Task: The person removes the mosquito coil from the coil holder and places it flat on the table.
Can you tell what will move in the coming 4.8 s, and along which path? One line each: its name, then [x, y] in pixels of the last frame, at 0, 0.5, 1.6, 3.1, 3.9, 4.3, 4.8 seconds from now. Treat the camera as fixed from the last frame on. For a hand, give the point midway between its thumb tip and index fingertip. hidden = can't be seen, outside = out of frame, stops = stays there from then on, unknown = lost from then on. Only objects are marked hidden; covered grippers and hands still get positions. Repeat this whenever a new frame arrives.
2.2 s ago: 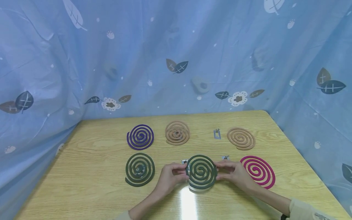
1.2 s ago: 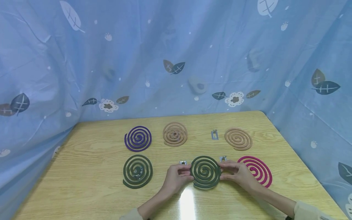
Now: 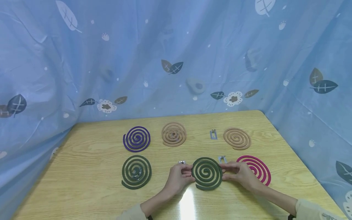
left hand: [195, 176] [196, 175] [196, 175] [195, 174] [194, 173] [190, 162] [180, 144]
right hand: [222, 173] [222, 172] [221, 171] [220, 171] [222, 172] [225, 164] [212, 152]

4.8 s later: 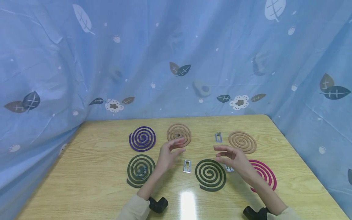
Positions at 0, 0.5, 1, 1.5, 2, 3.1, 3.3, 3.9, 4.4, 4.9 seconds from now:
tan mosquito coil: [179, 134] [179, 134] [179, 134] [179, 134] [179, 135] [179, 134] [179, 134] [184, 134] [188, 136] [191, 138]
left hand: [185, 145] [177, 134] [174, 132] [171, 133] [169, 135] [170, 133] [170, 133] [175, 134] [179, 136] [182, 138]
right hand: [216, 154] [204, 141] [197, 135] [193, 134] [192, 135] [192, 133] [193, 133] [196, 133] [200, 135] [204, 139]

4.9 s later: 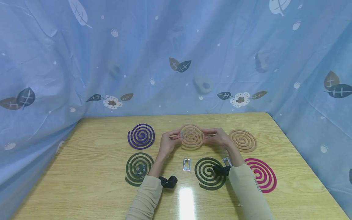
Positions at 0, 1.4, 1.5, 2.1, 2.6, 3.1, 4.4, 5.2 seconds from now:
tan mosquito coil: [191, 136] [197, 139] [197, 139] [199, 139] stops
left hand: [182, 136] [188, 139] [189, 138] [190, 138] stops
right hand: [204, 137] [211, 139] [211, 139] [213, 139] [214, 139] stops

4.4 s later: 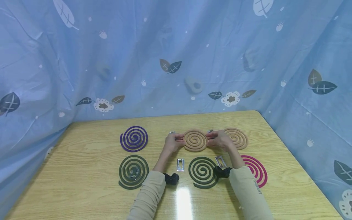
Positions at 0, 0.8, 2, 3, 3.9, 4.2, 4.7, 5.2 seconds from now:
dark green mosquito coil: [134, 172] [134, 172] [134, 172] [134, 172] [134, 172] [134, 172] [137, 170] [143, 171]
left hand: [185, 140] [185, 140] [161, 159] [118, 172] [121, 169] [120, 169] [122, 170] [130, 171]
right hand: [208, 141] [208, 140] [188, 155] [154, 176] [149, 172] [149, 171] [151, 169] [155, 167]

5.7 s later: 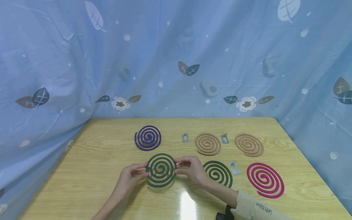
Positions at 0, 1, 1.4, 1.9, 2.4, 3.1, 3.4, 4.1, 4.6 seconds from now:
dark green mosquito coil: [161, 170] [170, 169] [172, 170] [172, 172] [172, 172] [171, 176] stops
left hand: [149, 171] [158, 172] [160, 172] [160, 175] [159, 175] [158, 176] stops
right hand: [174, 168] [184, 166] [185, 167] [185, 170] [184, 171] [185, 175] stops

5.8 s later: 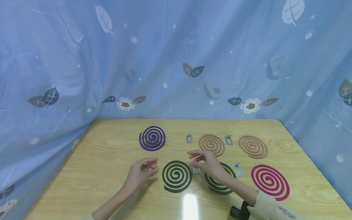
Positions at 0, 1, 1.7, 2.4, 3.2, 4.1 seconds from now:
purple mosquito coil: [152, 138] [152, 138] [151, 139] [152, 138] [157, 137] [161, 137]
left hand: [157, 166] [143, 128] [145, 130] [144, 130] [146, 134] [150, 136]
right hand: [190, 160] [168, 142] [164, 141] [164, 140] [168, 139] [172, 138]

